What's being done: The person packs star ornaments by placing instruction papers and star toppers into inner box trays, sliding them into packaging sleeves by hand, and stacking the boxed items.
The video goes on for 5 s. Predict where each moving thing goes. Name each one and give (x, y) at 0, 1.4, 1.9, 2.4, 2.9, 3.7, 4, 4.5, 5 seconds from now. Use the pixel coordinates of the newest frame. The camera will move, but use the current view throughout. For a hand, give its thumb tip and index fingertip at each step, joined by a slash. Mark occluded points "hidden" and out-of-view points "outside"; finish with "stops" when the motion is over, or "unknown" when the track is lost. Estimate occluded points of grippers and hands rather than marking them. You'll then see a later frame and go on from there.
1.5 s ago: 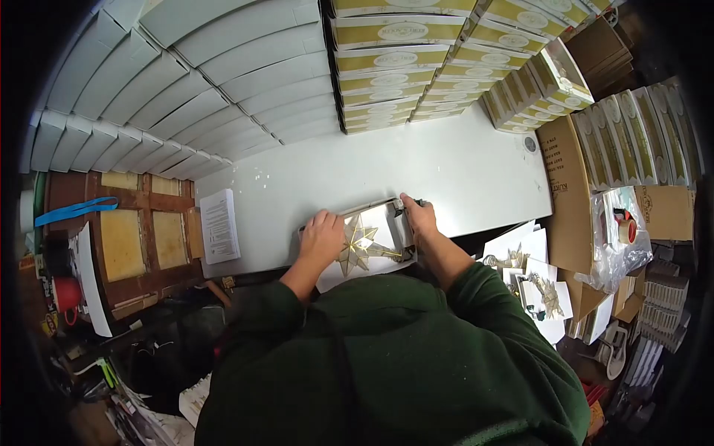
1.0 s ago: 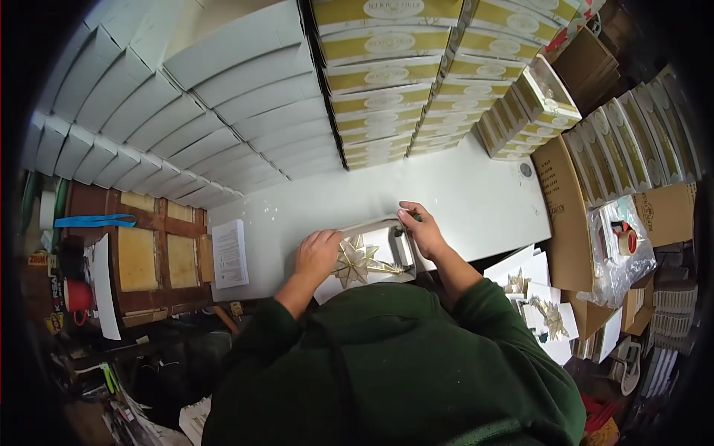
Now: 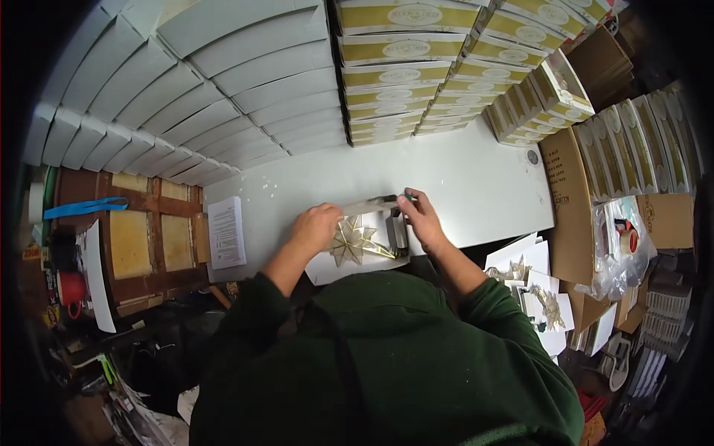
white cardboard box tray: (357, 236) (352, 248) (343, 239) (340, 228) (331, 234) (342, 223) (335, 220) (321, 215) (338, 215)
gold star topper on white insert: (353, 241) (357, 255) (349, 251) (350, 244) (331, 237) (322, 216) (318, 208) (305, 202) hidden
left hand: (339, 222)/(341, 217) (379, 229)/(384, 214) (358, 219)/(356, 212) (363, 212)/(363, 203) (351, 209)/(353, 202) (349, 192)/(358, 194) (357, 196)/(358, 195) (340, 193)/(339, 190) (343, 187)/(358, 185)
right hand: (401, 201)/(402, 195) (387, 218)/(387, 223) (371, 202)/(375, 207) (366, 198)/(369, 198) (357, 204)/(362, 197) (373, 184)/(372, 183) (371, 191)/(373, 190) (354, 188)/(351, 185) (358, 186)/(359, 176)

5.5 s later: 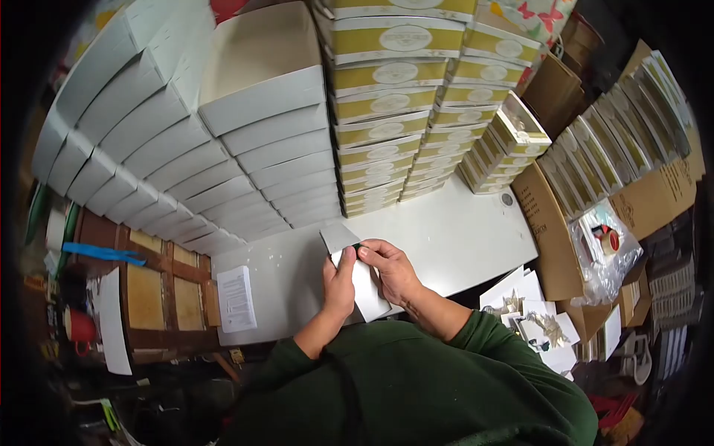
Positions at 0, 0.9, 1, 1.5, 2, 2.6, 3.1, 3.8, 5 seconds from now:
white cardboard box tray: (357, 277) (312, 275) (314, 264) (331, 267) (334, 267) (338, 271) (329, 269) (370, 305) (474, 244)
gold star topper on white insert: hidden hidden hidden (333, 262) (336, 263) (334, 264) (325, 262) (364, 304) (467, 241)
gold and white window box lid: (502, 42) (502, 42) (502, 42) (488, 23) (584, 69) (349, 275) (330, 268) (369, 307) (468, 246)
left hand: (349, 250)/(355, 248) (291, 264)/(291, 259) (321, 270)/(313, 256) (368, 304)/(362, 288) (341, 302)/(331, 289) (343, 317)/(342, 295) (317, 293)/(306, 295) (345, 290)/(341, 284) (412, 252)/(418, 238)
right hand: (364, 251)/(360, 245) (442, 253)/(439, 250) (460, 233)/(457, 231) (493, 42)/(492, 8) (662, 122)/(661, 98) (440, 263)/(422, 264) (352, 275)/(358, 259) (374, 256)/(367, 260) (503, 267)/(505, 255)

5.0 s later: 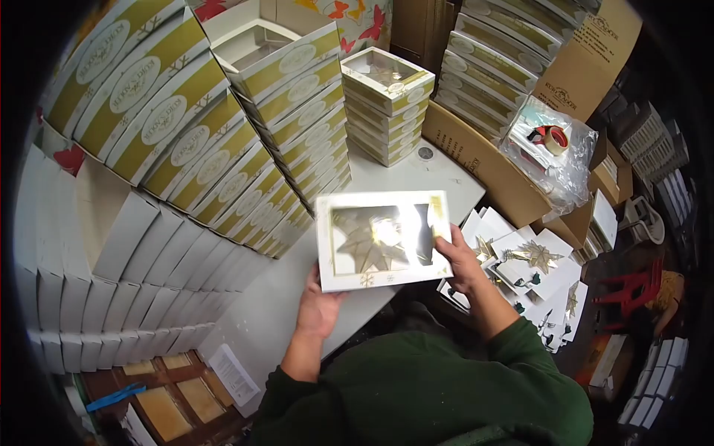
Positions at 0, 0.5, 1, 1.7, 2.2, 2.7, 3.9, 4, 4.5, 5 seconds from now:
white cardboard box tray: (383, 240) (424, 224) (397, 40) (388, 60) stops
gold and white window box lid: (383, 240) (421, 235) (399, 58) (390, 75) stops
white cardboard box tray: (112, 217) (112, 217) (112, 217) (112, 217) (118, 203) (63, 164) (297, 312) (299, 310) (312, 313) (312, 314)
white cardboard box tray: (151, 249) (151, 249) (151, 249) (151, 249) (151, 249) (119, 228) (122, 302) stops
left hand: (319, 284)/(328, 259) (426, 277)/(445, 255) (315, 276)/(301, 243) (95, 242)/(93, 230) (121, 179)/(135, 177) (61, 218)/(63, 210) (248, 387)/(246, 386) (241, 388)/(241, 387) (247, 389)/(247, 387) (251, 385)/(253, 383)
right hand: (431, 243)/(433, 224) (482, 250)/(461, 241) (437, 52)/(430, 54) (410, 137)/(407, 139) (378, 286)/(381, 286) (354, 286)/(357, 282) (333, 325)/(340, 308) (333, 320)/(338, 312) (340, 309)/(348, 307) (340, 312)/(349, 309)

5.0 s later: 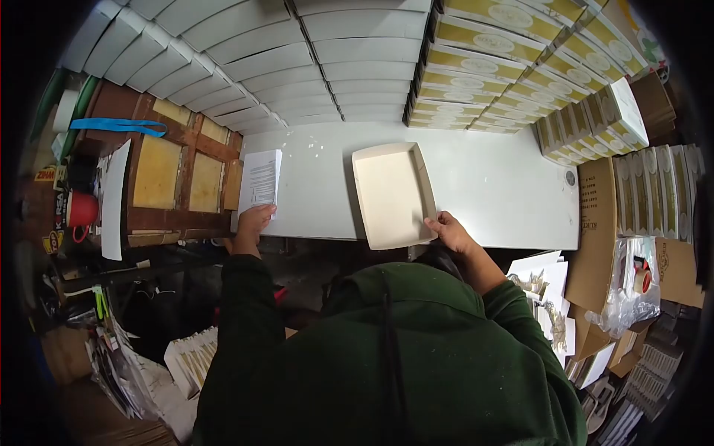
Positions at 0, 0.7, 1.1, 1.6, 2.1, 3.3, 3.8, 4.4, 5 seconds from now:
white cardboard box tray: (394, 195) (391, 191) (393, 193) (392, 194) (392, 194) (400, 198) (393, 184) (392, 221) (397, 226)
printed instruction sheet: (260, 182) (391, 196) (398, 186) (393, 188) (393, 188) hidden hidden hidden hidden
gold star topper on white insert: (554, 320) (554, 320) (554, 320) (552, 329) (550, 327) (402, 188) (391, 168) (390, 218) (393, 219)
left hand: (272, 207)/(273, 207) (406, 231)/(405, 228) (411, 232)/(404, 196) (401, 231)/(402, 195) (399, 231)/(398, 195) (388, 244)/(372, 206) (378, 239)/(363, 195) (371, 218)/(351, 189) (363, 177)/(362, 174)
right hand: (427, 218)/(430, 222) (423, 228)/(429, 221) (438, 245)/(443, 237) (536, 324)/(547, 315) (602, 334)/(605, 322) (445, 164)/(453, 170) (423, 118)/(432, 119) (419, 178)/(419, 172) (411, 173)/(413, 163)

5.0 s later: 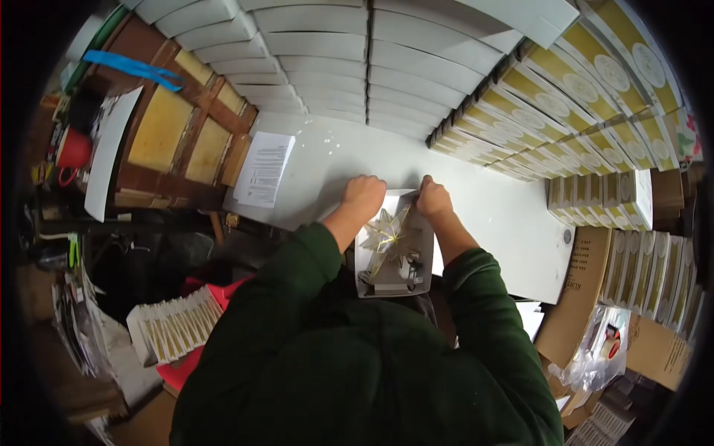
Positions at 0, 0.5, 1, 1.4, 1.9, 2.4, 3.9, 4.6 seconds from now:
white cardboard box tray: (394, 245) (387, 241) (390, 256) (399, 258) (414, 237) (395, 246) (410, 244) (418, 241)
gold star topper on white insert: (389, 235) (390, 239) (398, 260) (408, 262) (408, 257) (408, 253) (420, 265) (433, 270)
left hand: (375, 189)/(374, 185) (342, 239)/(344, 223) (374, 242)/(387, 220) (384, 229)/(390, 222) (392, 248)/(404, 241) (421, 221)/(419, 217) (415, 229)/(421, 216) (438, 228)/(443, 218)
right hand: (422, 196)/(425, 187) (426, 248)/(442, 229) (445, 239)/(448, 232) (446, 236)/(443, 233) (450, 255)/(455, 234) (435, 236)/(445, 228) (442, 225)/(442, 228) (449, 230)/(449, 229)

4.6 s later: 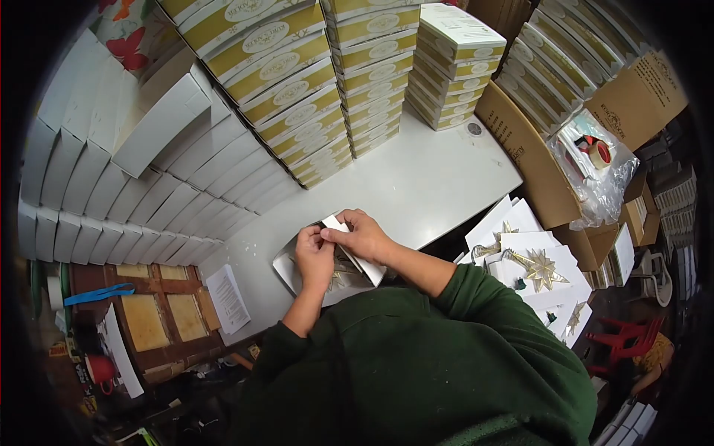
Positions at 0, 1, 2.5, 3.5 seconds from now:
left hand: (331, 239)/(326, 230) (330, 240)/(328, 233) (337, 234)/(343, 235) (309, 231)/(317, 230)
right hand: (329, 235)/(336, 233) (341, 223)/(340, 222) (350, 228)/(345, 230) (324, 232)/(329, 233)

